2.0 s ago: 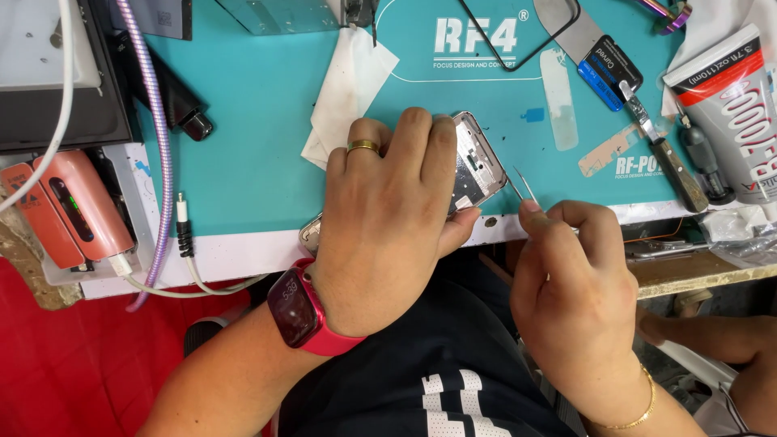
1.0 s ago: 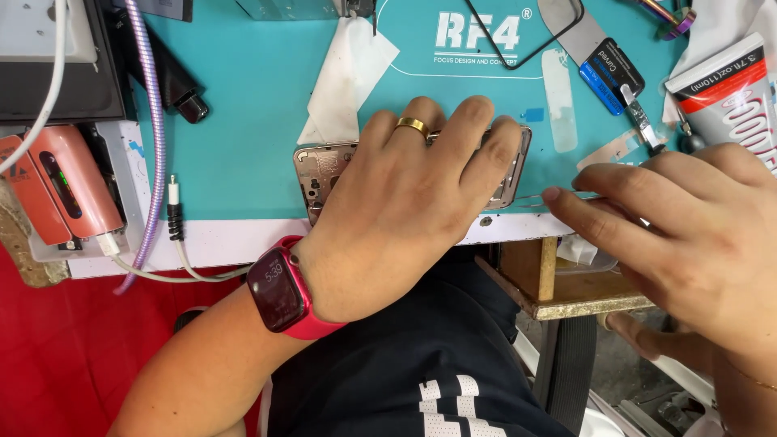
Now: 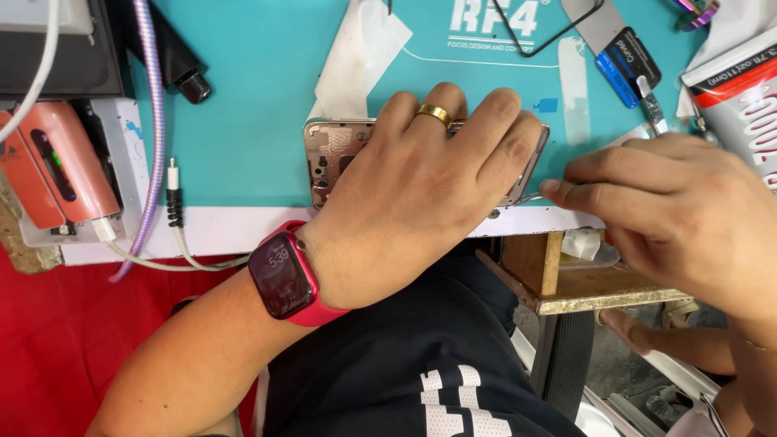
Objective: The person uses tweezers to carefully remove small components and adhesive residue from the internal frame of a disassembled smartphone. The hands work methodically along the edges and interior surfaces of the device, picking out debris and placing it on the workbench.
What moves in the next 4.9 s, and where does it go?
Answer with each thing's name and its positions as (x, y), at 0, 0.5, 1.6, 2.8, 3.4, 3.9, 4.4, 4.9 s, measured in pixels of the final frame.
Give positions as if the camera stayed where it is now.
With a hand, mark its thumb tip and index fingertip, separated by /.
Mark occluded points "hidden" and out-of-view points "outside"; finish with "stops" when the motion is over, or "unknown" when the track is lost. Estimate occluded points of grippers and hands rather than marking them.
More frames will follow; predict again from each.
metal tweezers: (575, 191) (583, 191) (572, 195) (671, 183) (593, 205) (574, 195) (573, 206) (574, 199)
left hand: (478, 126)/(506, 136) (458, 175)/(505, 130) (464, 134)/(502, 133) (554, 188)/(571, 185) (501, 384)/(508, 376) (468, 220)/(477, 120) (466, 219)/(476, 114) (457, 213)/(484, 119)
right hand: (596, 183)/(552, 194) (597, 195)/(555, 195) (597, 196)/(546, 205) (646, 174)/(654, 166) (597, 207)/(560, 195) (568, 203)/(540, 194) (585, 217)/(543, 200) (575, 206)/(537, 198)

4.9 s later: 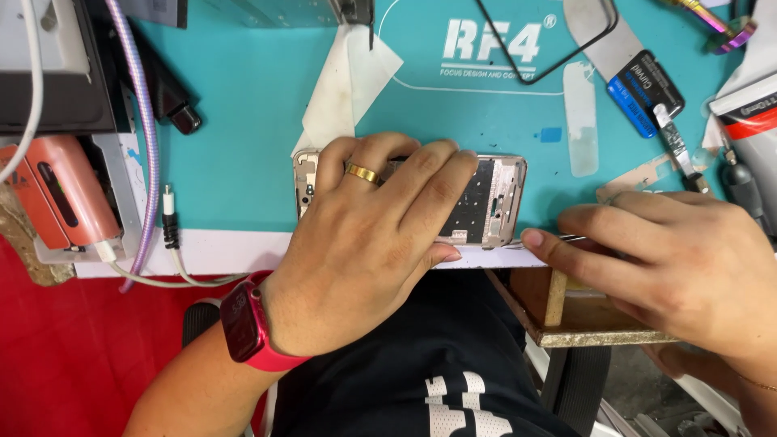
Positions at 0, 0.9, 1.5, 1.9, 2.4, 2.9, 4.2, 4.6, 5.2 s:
metal tweezers: (571, 239) (629, 241) (586, 247) (574, 239) (564, 240) (568, 245) (565, 251) (567, 245) (560, 241)
left hand: (445, 248)/(465, 162) (470, 244)/(512, 211) (513, 347)/(514, 355) (451, 253)/(459, 174) (442, 216)/(461, 179) (444, 247)/(464, 182) (438, 254)/(452, 185) (438, 249)/(454, 189) (440, 252)/(456, 190)
right hand: (572, 245)/(532, 235) (627, 232)/(607, 234) (592, 247)/(545, 239) (575, 246)/(535, 235) (574, 239)/(523, 242) (578, 239)/(525, 242) (591, 251)/(529, 244) (594, 243)/(534, 240) (575, 233)/(538, 234)

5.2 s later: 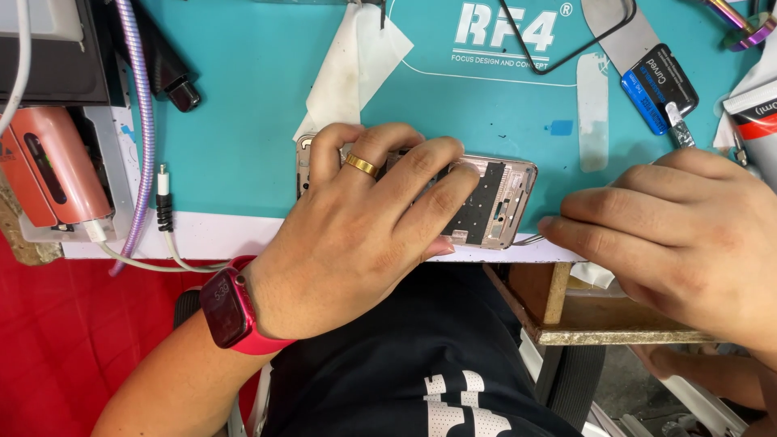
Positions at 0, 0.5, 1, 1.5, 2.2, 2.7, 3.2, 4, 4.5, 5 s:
metal tweezers: (571, 228) (568, 227) (567, 229) (570, 226) (573, 229) (573, 228) (626, 268) (659, 189) (655, 197) (685, 209)
left hand: (444, 237)/(468, 170) (443, 237)/(466, 171) (443, 227)/(464, 173) (432, 185)/(465, 174) (440, 209)/(462, 168) (448, 224)/(460, 168) (498, 330)/(499, 251) (347, 359)/(371, 343) (400, 261)/(412, 196) (350, 380)/(356, 384)
right hand: (587, 220)/(548, 221) (583, 219)/(546, 220) (575, 224)/(543, 220) (579, 221)/(545, 231) (587, 232)/(556, 228) (584, 227)/(557, 228) (621, 301)/(606, 287) (663, 216)/(665, 185) (626, 221)/(619, 201) (393, 309)/(408, 207)

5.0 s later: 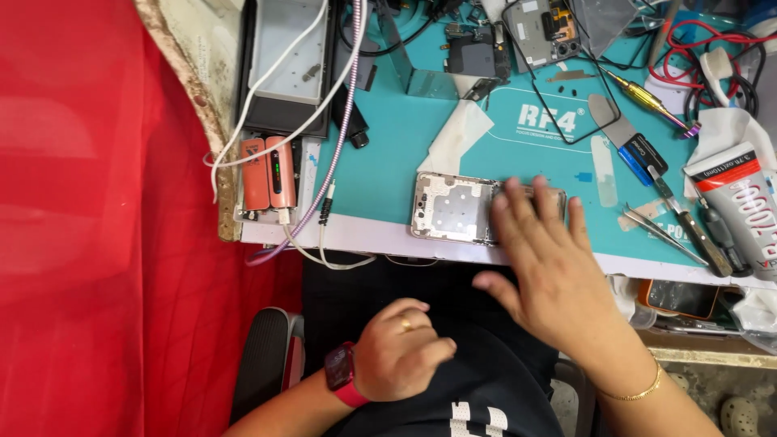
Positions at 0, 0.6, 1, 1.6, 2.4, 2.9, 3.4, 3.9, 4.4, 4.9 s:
opened rose-gold phone frame: (489, 211) (489, 211) (487, 212) (486, 222) (573, 200) (501, 197) stops
folded white wipe: (456, 137) (456, 137) (456, 137) (456, 137) (444, 171) (402, 213) (402, 213) (402, 213) hidden hidden
flexible phone display panel: (430, 83) (430, 83) (430, 83) (430, 83) (430, 83) (430, 83) (430, 83) (439, 77) (514, 192) (518, 222)
left hand: (442, 345)/(447, 347) (338, 325)/(329, 310) (344, 327)/(342, 311) (351, 324)/(359, 303) (428, 193)/(431, 200) (375, 235)/(378, 221) (381, 218)/(384, 204) (400, 82)/(444, 91) (545, 184)/(547, 203) (556, 239)/(575, 275)
right hand: (476, 288)/(492, 212) (475, 273)/(477, 223) (487, 261)/(494, 232) (486, 256)/(500, 186) (570, 242)/(602, 174) (512, 221)/(525, 163) (499, 100)/(504, 56) (623, 154)/(646, 115) (713, 208)/(738, 143) (624, 251)/(650, 189)

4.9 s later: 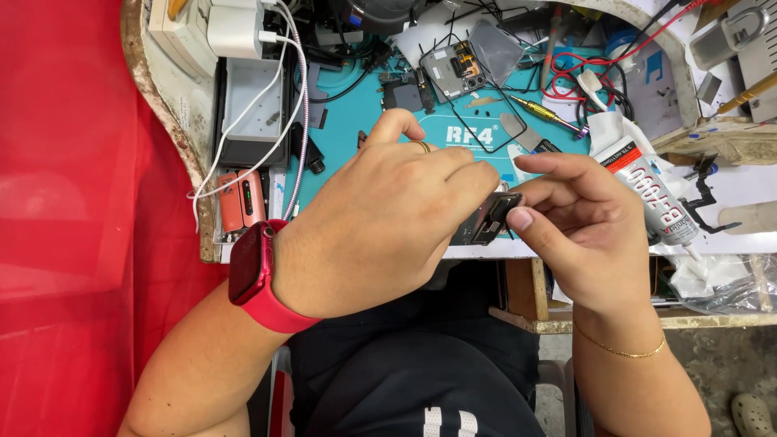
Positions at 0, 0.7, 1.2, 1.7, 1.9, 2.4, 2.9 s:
flexible phone display panel: (439, 206) (439, 199) (443, 204) (440, 189) (444, 193) (442, 196) (444, 203)
left hand: (437, 195)/(451, 216) (441, 181)/(459, 199) (441, 188)/(471, 202) (444, 179)/(475, 181) (443, 192)/(484, 189) (451, 190)/(489, 186) (446, 200)/(490, 189)
right hand: (513, 213)/(522, 165) (523, 222)/(534, 182) (514, 220)/(529, 186) (526, 227)/(559, 187) (529, 214)/(552, 180) (519, 212)/(544, 191) (521, 209)/(537, 186)

